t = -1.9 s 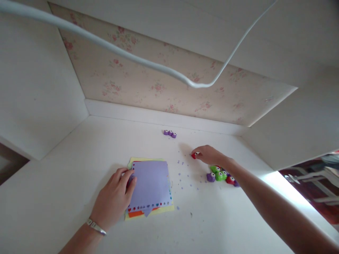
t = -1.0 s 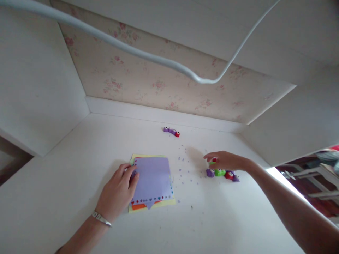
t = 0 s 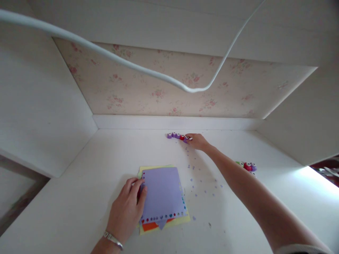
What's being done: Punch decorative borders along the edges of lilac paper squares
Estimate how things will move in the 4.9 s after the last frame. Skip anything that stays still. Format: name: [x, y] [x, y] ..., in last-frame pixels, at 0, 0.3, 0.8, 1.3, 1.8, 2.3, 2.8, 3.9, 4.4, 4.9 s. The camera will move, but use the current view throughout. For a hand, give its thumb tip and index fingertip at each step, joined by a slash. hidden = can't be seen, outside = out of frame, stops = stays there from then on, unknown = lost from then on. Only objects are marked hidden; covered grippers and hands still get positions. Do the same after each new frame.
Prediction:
red craft punch: hidden hidden [232, 166] [217, 157] [187, 141] stops
green craft punch: [235, 180] [235, 180] [235, 180] [235, 180] [235, 180] [235, 180] [235, 180] [217, 174] [184, 145] [181, 140]
right hand: [187, 140]/[184, 137] [188, 137]/[186, 132] [226, 156]/[222, 155] [221, 157]/[215, 155] [189, 141]/[188, 139] [187, 142]/[187, 140] [197, 144]/[197, 144] [219, 174]/[215, 170] [185, 146]/[183, 144] [183, 141]/[181, 138]

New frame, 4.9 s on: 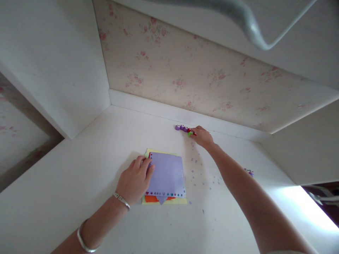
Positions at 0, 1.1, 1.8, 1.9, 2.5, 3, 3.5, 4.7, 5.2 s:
green craft punch: hidden hidden hidden hidden [227, 168] [189, 138] [187, 132] stops
green craft punch: [239, 178] [239, 178] [239, 178] [239, 178] [239, 178] hidden hidden [223, 170] [191, 153]
right hand: [191, 135]/[190, 132] [179, 132]/[177, 128] [179, 126]/[181, 121] [184, 127]/[185, 123] [231, 168]/[223, 164] [190, 140]/[188, 139] [188, 132]/[187, 130] [225, 171]/[218, 167] [192, 155]/[187, 153]

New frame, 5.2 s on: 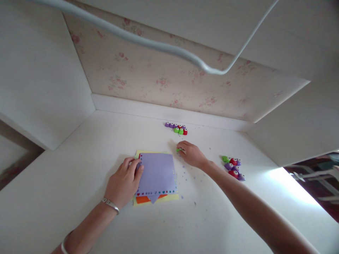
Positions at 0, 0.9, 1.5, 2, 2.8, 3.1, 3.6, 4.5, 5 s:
green craft punch: [180, 150] [172, 129] stops
green craft punch: [226, 159] [226, 159] [226, 159] [201, 151] [166, 128] stops
right hand: [181, 151]/[176, 150] [175, 131]/[171, 129] [226, 156]/[223, 152] [207, 152]/[201, 151] [168, 128]/[167, 127] [183, 125]/[181, 124] [181, 132]/[181, 131] [182, 136]/[180, 133] [189, 139]/[188, 136]

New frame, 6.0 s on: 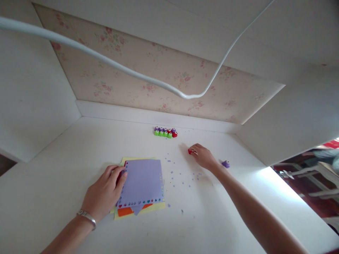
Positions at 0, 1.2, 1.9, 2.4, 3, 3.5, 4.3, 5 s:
red craft punch: [191, 151] [176, 137] stops
red craft punch: [214, 178] [214, 178] [214, 178] [203, 175] [160, 139] [157, 137] stops
purple craft punch: hidden [218, 168] [218, 168] [210, 164] [201, 165] [167, 143] [162, 137] [162, 137]
purple craft punch: hidden hidden [205, 176] [207, 170] [208, 163] [208, 163] [208, 163] [204, 163]
left hand: [124, 173]/[124, 170] [124, 174]/[124, 171] [185, 185]/[186, 182] [197, 174]/[197, 174] [160, 138]/[157, 138] [158, 139]/[155, 138] [161, 139]/[160, 137] [204, 162]/[203, 162]
right hand: [194, 152]/[189, 152] [224, 166]/[223, 164] [210, 177]/[206, 170] [205, 164]/[200, 161] [199, 167]/[196, 161] [166, 144]/[164, 140] [184, 149]/[181, 146] [209, 167]/[206, 164]

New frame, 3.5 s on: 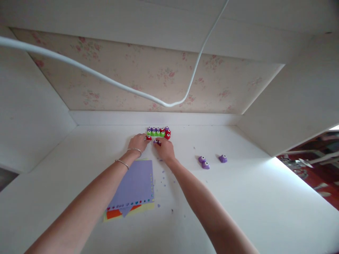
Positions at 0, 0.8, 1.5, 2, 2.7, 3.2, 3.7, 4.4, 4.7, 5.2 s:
purple craft punch: [202, 159] [202, 159] [198, 160] [159, 142] hidden hidden hidden [159, 138] stops
purple craft punch: [206, 165] [206, 165] [202, 164] [170, 146] [162, 140] [164, 139] stops
purple craft punch: [223, 159] [223, 159] [223, 159] [223, 159] [223, 159] [215, 156] [207, 154] [170, 142] stops
left hand: [149, 140]/[147, 139] [151, 140]/[151, 137] [196, 159]/[196, 159] [161, 143]/[160, 142] [159, 140]/[159, 139] [163, 140]/[163, 137] [166, 139]/[164, 138] [132, 175]/[135, 171] [134, 206]/[135, 186] [111, 206]/[138, 189]
right hand: [156, 144]/[155, 140] [173, 148]/[170, 145] [201, 163]/[199, 161] [172, 147]/[171, 144] [165, 140]/[164, 140] [211, 150]/[211, 143] [203, 153]/[201, 151] [172, 144]/[169, 143] [169, 145]/[168, 144] [181, 170]/[181, 169]

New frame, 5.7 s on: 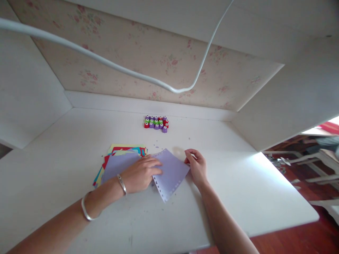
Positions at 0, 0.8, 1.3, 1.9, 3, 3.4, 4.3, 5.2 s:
lilac paper square with punched border: [169, 174] [177, 175] [179, 174] [177, 173] [179, 161] [180, 157] [178, 158] [173, 151]
purple craft punch: [165, 129] [165, 129] [168, 130] [163, 136] [156, 156] stops
left hand: [151, 173]/[165, 175] [167, 133]/[164, 127] [168, 131]/[166, 125] [164, 137]/[164, 135] [155, 157]/[161, 153] stops
right hand: [186, 151]/[186, 152] [185, 161]/[176, 157] [192, 152]/[188, 151] [183, 158]/[179, 155] [166, 173]/[166, 156] [172, 175]/[165, 161] [171, 169]/[163, 163] [173, 168]/[165, 161]

